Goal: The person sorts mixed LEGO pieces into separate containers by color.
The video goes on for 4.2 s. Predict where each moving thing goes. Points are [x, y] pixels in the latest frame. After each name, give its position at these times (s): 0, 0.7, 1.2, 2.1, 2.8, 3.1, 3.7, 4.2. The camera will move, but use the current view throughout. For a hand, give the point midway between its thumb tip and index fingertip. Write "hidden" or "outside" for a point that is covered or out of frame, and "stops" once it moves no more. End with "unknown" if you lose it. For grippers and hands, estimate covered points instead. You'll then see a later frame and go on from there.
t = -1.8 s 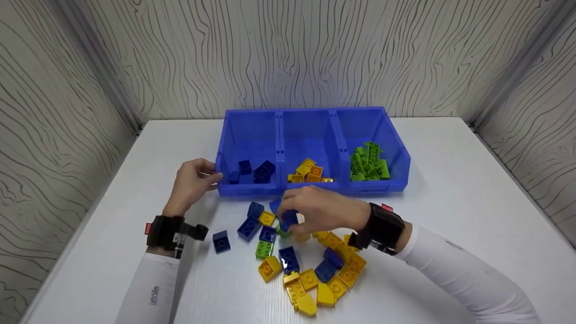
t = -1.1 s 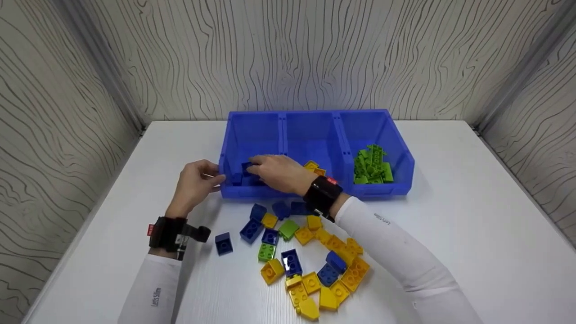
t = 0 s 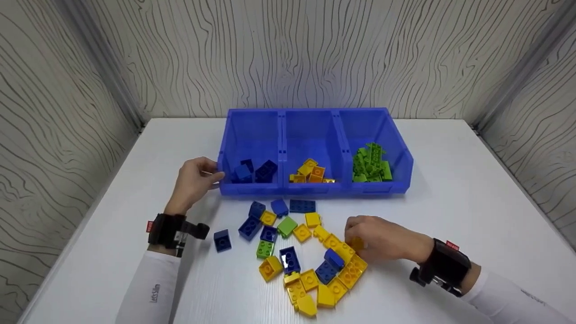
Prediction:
small yellow brick: [356, 243] [314, 175] [299, 174] stops
yellow curved brick: [345, 252] [345, 252] [345, 252] [343, 247] [337, 210] [319, 176] [309, 164] [307, 160]
right hand: [357, 258] [317, 190] [307, 189] [346, 258] [338, 218] [322, 185] [309, 173] [344, 252]

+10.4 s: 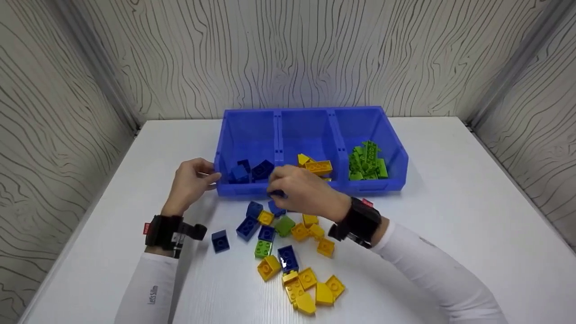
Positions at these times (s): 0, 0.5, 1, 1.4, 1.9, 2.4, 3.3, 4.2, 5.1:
blue square brick: [277, 193] [253, 175] stops
yellow square brick: [335, 286] [335, 286] [335, 286] [335, 286] [334, 261] [320, 181] [311, 176] stops
left hand: [226, 181] [226, 181] [226, 181] [226, 181] [226, 181] [227, 181] [226, 181] [224, 173] [345, 320]
right hand: [279, 206] [260, 190] [305, 222] [334, 280] [336, 272] [324, 195] [368, 164] [408, 174] [408, 174]

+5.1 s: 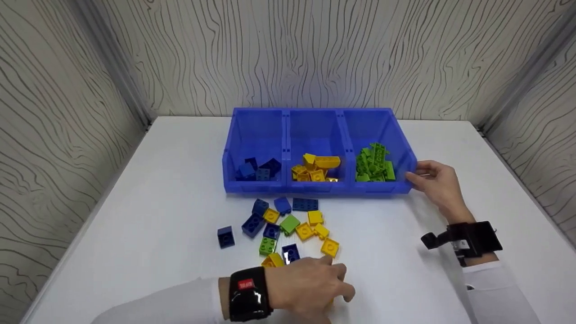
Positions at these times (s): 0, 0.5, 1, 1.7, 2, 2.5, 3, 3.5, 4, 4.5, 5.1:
yellow sloped brick: [329, 286] [333, 280] [315, 175] [320, 164] [305, 142] stops
yellow square brick: [330, 248] [330, 248] [330, 248] [330, 248] [330, 248] [338, 253] [337, 227] [317, 166] [319, 168] stops
yellow block brick: [315, 217] [315, 217] [315, 217] [315, 217] [315, 217] [315, 217] [315, 217] [315, 217] [315, 217] [320, 208] [326, 199]
left hand: [347, 321] [339, 290] [321, 189] [330, 178] [354, 215] [345, 262] [345, 238] [322, 175] [340, 188] [331, 236] [332, 209]

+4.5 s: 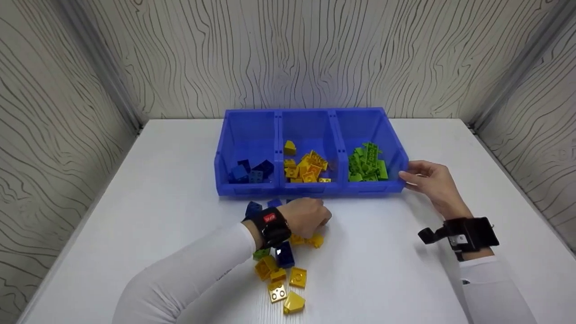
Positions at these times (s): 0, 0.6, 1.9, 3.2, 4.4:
yellow block brick: [313, 210] [319, 200] [295, 153] stops
left hand: [325, 236] [326, 210] [342, 242] [309, 180] [285, 241]

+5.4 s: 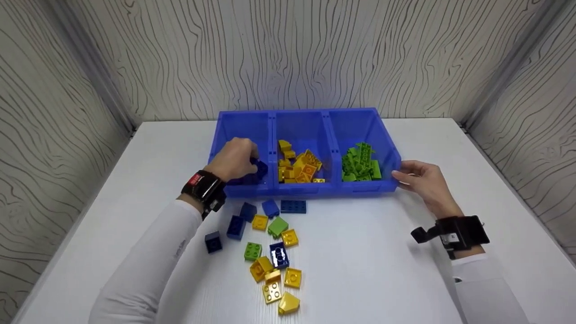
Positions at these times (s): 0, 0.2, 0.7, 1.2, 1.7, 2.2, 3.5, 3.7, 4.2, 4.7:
dark blue cube brick: [213, 241] [213, 241] [213, 241] [212, 237] [232, 190] [259, 165] [250, 163] [250, 163] hidden hidden
dark blue rectangular brick: [236, 228] [236, 228] [236, 228] [236, 228] [236, 228] [236, 228] [239, 213] [245, 188] [259, 168] [254, 175]
left hand: [264, 172] [264, 171] [245, 217] [224, 248] [247, 200] [269, 178] [252, 225] [260, 203] [272, 180] [269, 196]

